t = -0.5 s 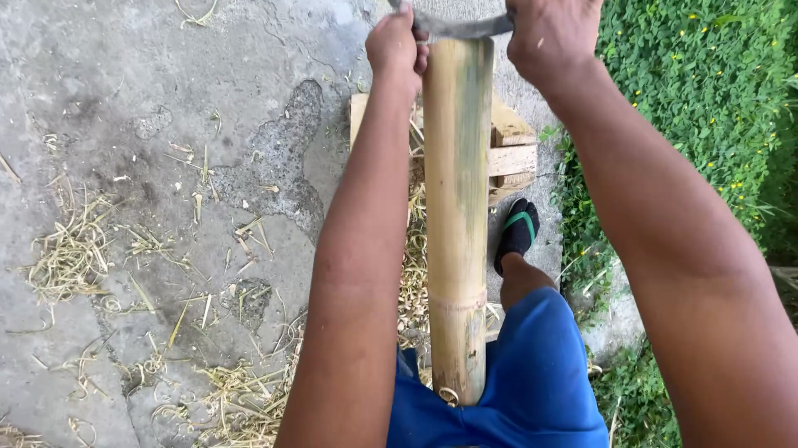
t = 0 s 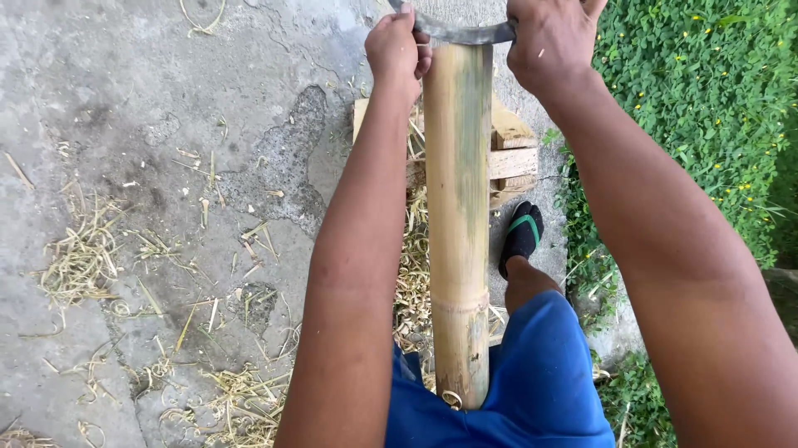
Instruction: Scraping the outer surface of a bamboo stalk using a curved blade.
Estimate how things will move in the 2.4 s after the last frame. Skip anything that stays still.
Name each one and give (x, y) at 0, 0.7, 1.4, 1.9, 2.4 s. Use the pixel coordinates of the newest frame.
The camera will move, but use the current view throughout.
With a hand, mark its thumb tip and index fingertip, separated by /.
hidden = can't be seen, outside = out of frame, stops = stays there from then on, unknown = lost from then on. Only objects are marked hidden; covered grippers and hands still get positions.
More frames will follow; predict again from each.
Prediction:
curved metal blade with dark handle: (468, 36) (558, 43) (449, 65) (510, 75) (465, 172)
thick bamboo stalk: (458, 221) (448, 240) (453, 235) stops
left hand: (403, 11)/(414, 28) (472, 328)/(428, 267) (411, 119)/(396, 97) (399, 61)/(388, 73) (415, 171)/(408, 176)
right hand: (526, 32)/(519, 39) (545, 48)/(545, 54) (482, 72)/(497, 97) unknown

